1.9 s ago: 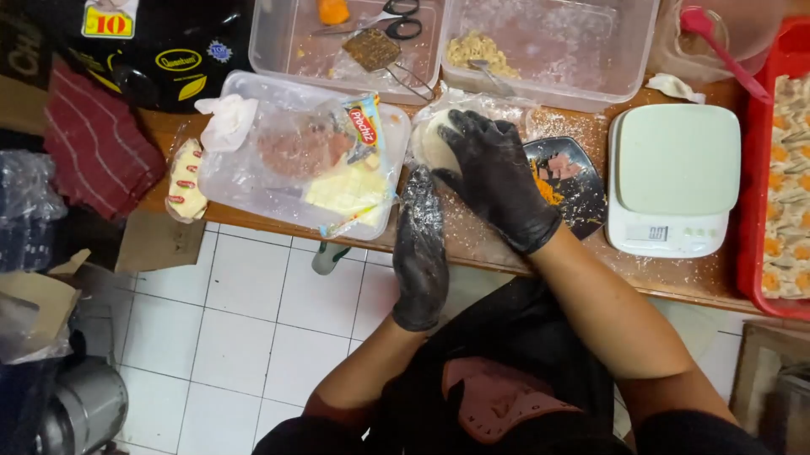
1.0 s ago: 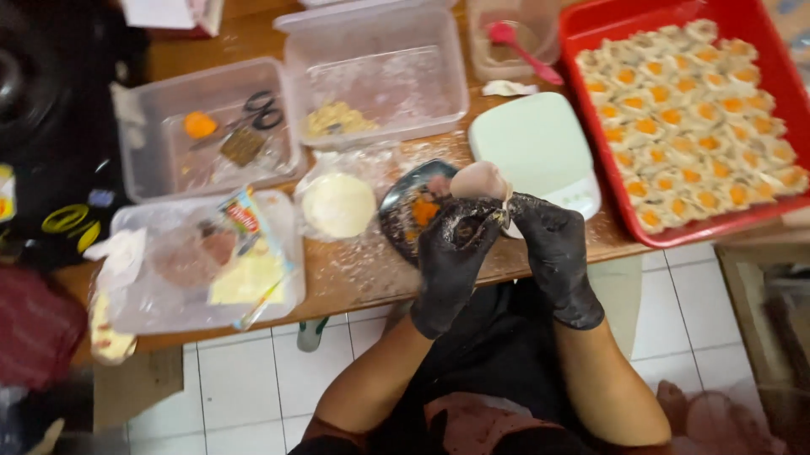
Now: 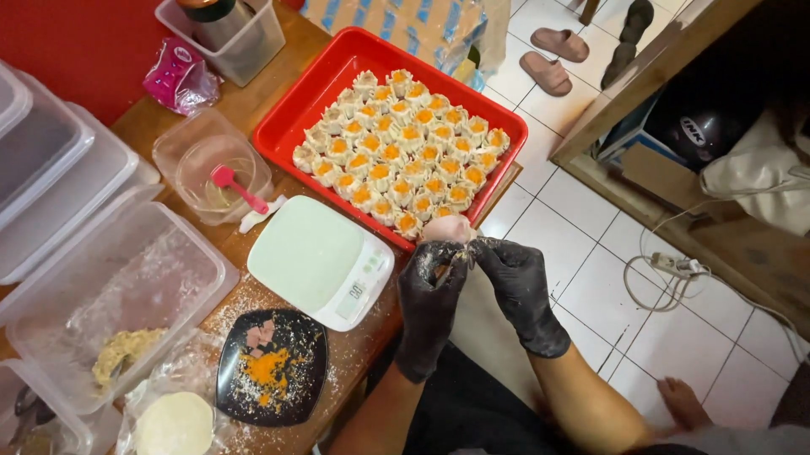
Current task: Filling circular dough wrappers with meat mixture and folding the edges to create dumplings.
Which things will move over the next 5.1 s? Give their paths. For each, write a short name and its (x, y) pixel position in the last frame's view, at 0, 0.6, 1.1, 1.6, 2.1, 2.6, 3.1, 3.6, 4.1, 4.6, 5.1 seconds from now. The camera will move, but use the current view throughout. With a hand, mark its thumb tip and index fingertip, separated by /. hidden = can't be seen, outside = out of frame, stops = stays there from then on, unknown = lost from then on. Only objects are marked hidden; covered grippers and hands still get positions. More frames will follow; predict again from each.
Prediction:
round dough wrapper: (447, 231) (430, 232) (385, 251) (306, 303) (216, 383) (217, 435) (339, 290) (287, 362) (183, 423) (151, 420) (149, 418)
round dough wrapper: (447, 231) (433, 233) (388, 249) (318, 292) outside (177, 425) (177, 425) (177, 425) (177, 425) hidden hidden
metal fork: (120, 373) (120, 373) (120, 373) (120, 373) (120, 373) (120, 373) (120, 373) (120, 373) (120, 373) (100, 294) (132, 311)
left hand: (464, 255)/(459, 252) (443, 254)/(438, 252) (389, 278)/(384, 276) (330, 327)/(311, 327) outside outside (290, 374)/(306, 343) (266, 370)/(284, 339) (139, 447)/(157, 404) outside/(141, 416) outside/(132, 412)
right hand: (467, 246)/(467, 248) (451, 247)/(451, 248) (410, 246)/(414, 255) (323, 297)/(336, 299) (225, 342)/(238, 358) (221, 379)/(230, 369) (353, 277)/(363, 279) (330, 391)/(283, 388) (162, 386)/(150, 379) (57, 301)/(92, 317) (115, 312)/(120, 332)

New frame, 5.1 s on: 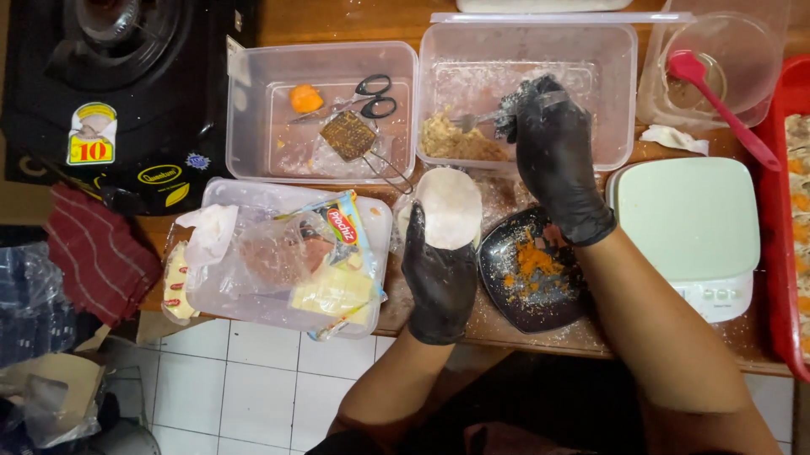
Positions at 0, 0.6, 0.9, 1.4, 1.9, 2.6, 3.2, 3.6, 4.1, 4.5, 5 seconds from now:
round dough wrapper: (448, 207) (449, 207) (449, 211) (456, 217) (460, 217) (453, 206) (454, 204) (454, 207) (457, 205) (474, 217) (556, 230)
metal fork: (510, 111) (510, 111) (518, 98) (527, 69) (494, 101) (510, 81) (507, 95) (522, 86) (501, 83) (593, 85) (705, 231)
lump of meat filling: hidden hidden hidden hidden hidden (445, 108) (437, 126) (445, 102) (438, 105) (491, 84) (592, 213)
left hand: (415, 218)/(431, 185) (415, 215)/(436, 183) (418, 224)/(431, 196) (422, 223)/(445, 190) (426, 223)/(447, 192) (420, 213)/(444, 184) (423, 211)/(446, 178) (421, 215)/(445, 181) (425, 212)/(448, 176) (441, 221)/(462, 188) (511, 226)/(533, 194)
right hand: (532, 106)/(518, 128) (527, 80)/(514, 120) (556, 73)/(542, 110) (554, 48)/(540, 76) (509, 76)/(492, 103) (528, 58)/(516, 98) (522, 72)/(518, 123) (550, 61)/(546, 91) (512, 66)/(509, 96) (630, 70)/(604, 95) (765, 233)/(716, 253)

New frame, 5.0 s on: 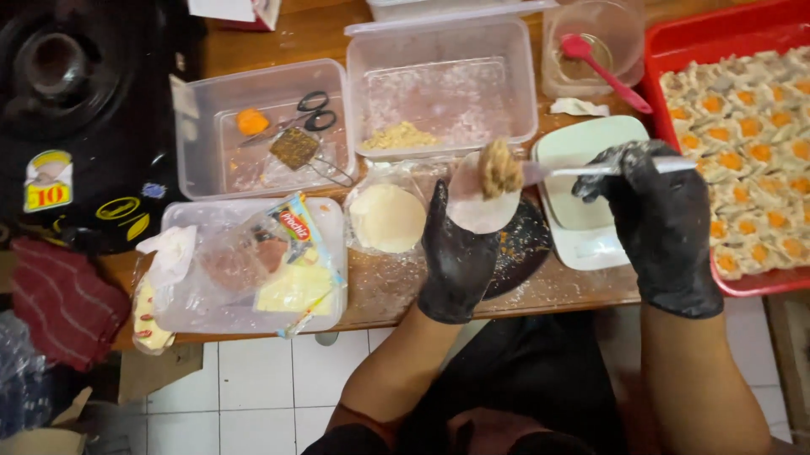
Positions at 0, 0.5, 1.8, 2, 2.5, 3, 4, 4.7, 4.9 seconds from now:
round dough wrapper: (482, 196) (538, 219) (561, 223) (559, 220) (576, 229) (569, 221) (419, 237) (554, 235) (584, 206)
metal fork: (595, 169) (644, 222) (667, 210) (728, 211) (717, 211) (697, 222) (398, 144) (421, 137) (421, 137)
lump of meat filling: (499, 169) (537, 215) (558, 221) (557, 218) (575, 227) (571, 219) (419, 236) (556, 233) (586, 205)
left hand: (442, 198)/(458, 169) (506, 205)/(541, 184) (564, 236)/(556, 200) (537, 208)/(562, 185) (555, 204)/(594, 179) (564, 215)/(590, 183) (407, 251)/(390, 220) (546, 198)/(566, 197) (575, 176)/(597, 163)
right hand: (627, 155)/(601, 182) (683, 202)/(658, 218) (730, 193)/(711, 203) (789, 195)/(775, 206) (789, 197)/(798, 199) (762, 203)/(739, 215) (405, 164)/(397, 164) (597, 226)/(606, 189) (628, 191)/(636, 172)

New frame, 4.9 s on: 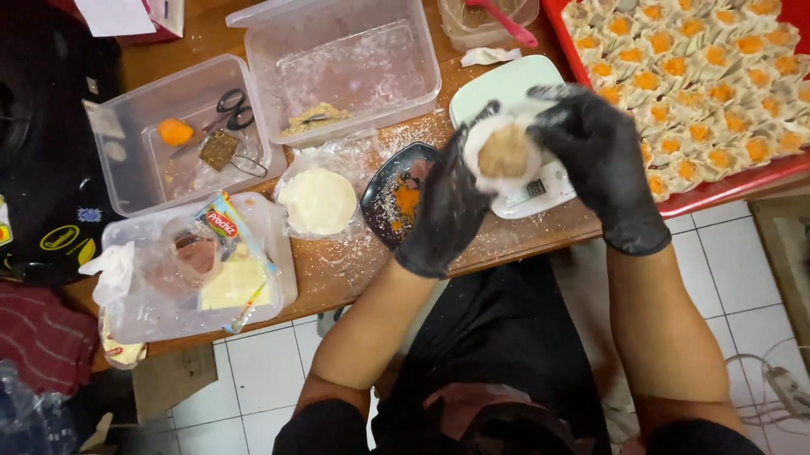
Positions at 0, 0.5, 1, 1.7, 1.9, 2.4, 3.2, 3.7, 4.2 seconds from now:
round dough wrapper: (502, 153) (513, 116) (513, 116) (513, 116) (513, 116) (513, 130) (497, 136) (489, 140) (365, 186)
lump of meat filling: (502, 152) (513, 113) (513, 113) (513, 113) (513, 113) (512, 130) (497, 137) (487, 140) (362, 186)
left hand: (458, 123)/(491, 106) (451, 116)/(464, 85) (459, 159)/(452, 124) (447, 112)/(449, 106) (451, 121)/(449, 109) (445, 120)/(447, 109) (486, 152)/(473, 109) (480, 170)/(458, 125) (324, 195)/(347, 186)
right hand: (526, 129)/(531, 108) (620, 104)/(617, 106) (594, 129)/(590, 117) (530, 87)/(525, 76) (513, 85)/(520, 77) (524, 105)/(533, 94) (529, 112)/(535, 67) (530, 95)/(525, 80) (374, 138)/(371, 104)

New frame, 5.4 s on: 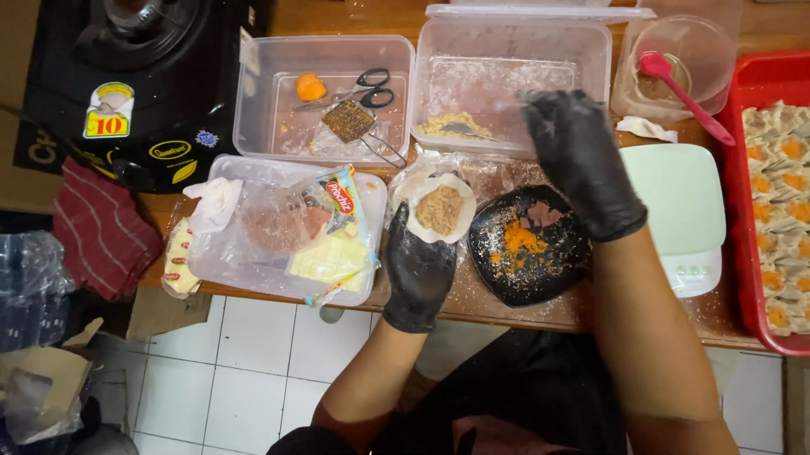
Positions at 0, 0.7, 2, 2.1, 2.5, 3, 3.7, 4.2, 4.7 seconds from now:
round dough wrapper: (440, 209) (452, 208) (473, 208) (477, 205) (505, 198) (548, 211) (560, 220) (513, 212) (472, 212)
metal fork: (478, 130) (493, 129) (520, 107) (516, 105) (590, 175) (646, 231) (618, 251) (626, 185) (500, 116)
lump of meat filling: (439, 210) (451, 207) (472, 208) (474, 204) (502, 199) (544, 212) (557, 221) (510, 210) (468, 212)
left hand: (398, 197)/(427, 182) (412, 199)/(437, 182) (436, 203)/(456, 182) (440, 205)/(458, 185) (467, 193)/(499, 170) (519, 216)/(524, 195) (604, 249)/(576, 194) (507, 222)/(493, 184) (473, 225)/(449, 186)
right hand: (519, 119)/(522, 118) (503, 128)/(513, 131) (536, 102)/(533, 107) (530, 105)/(528, 106) (626, 196)/(612, 178) (695, 257)/(663, 230) (648, 262)/(628, 244) (637, 195)/(633, 192) (506, 104)/(511, 124)

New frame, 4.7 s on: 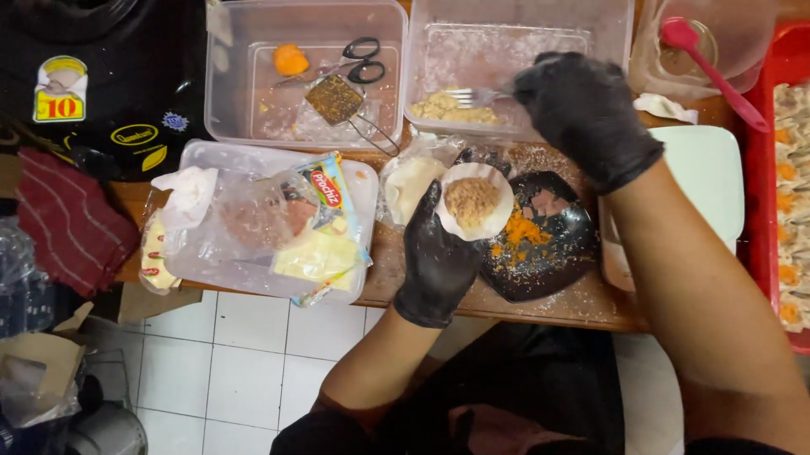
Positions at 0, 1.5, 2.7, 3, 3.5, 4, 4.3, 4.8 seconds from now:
round dough wrapper: (475, 201) (500, 237) (665, 180) (665, 180) (665, 180) (658, 178) (657, 180) (671, 181)
metal fork: (509, 94) (405, 116) (413, 108) stops
lump of meat filling: (471, 201) hidden (667, 180) (667, 180) (667, 180) (662, 178) (660, 180) (672, 181)
left hand: (477, 219)/(451, 175) (491, 193)/(525, 185) (619, 150)/(638, 116) (610, 221)/(640, 148) (587, 152)/(604, 123) (601, 133)/(633, 118) stops
right hand: (516, 82)/(522, 104) (426, 161)/(428, 124) outside/(805, 215) (797, 222)/(791, 209) (777, 183)/(769, 173) (726, 126)/(712, 143) (694, 141)/(683, 144) (709, 163)/(711, 186)

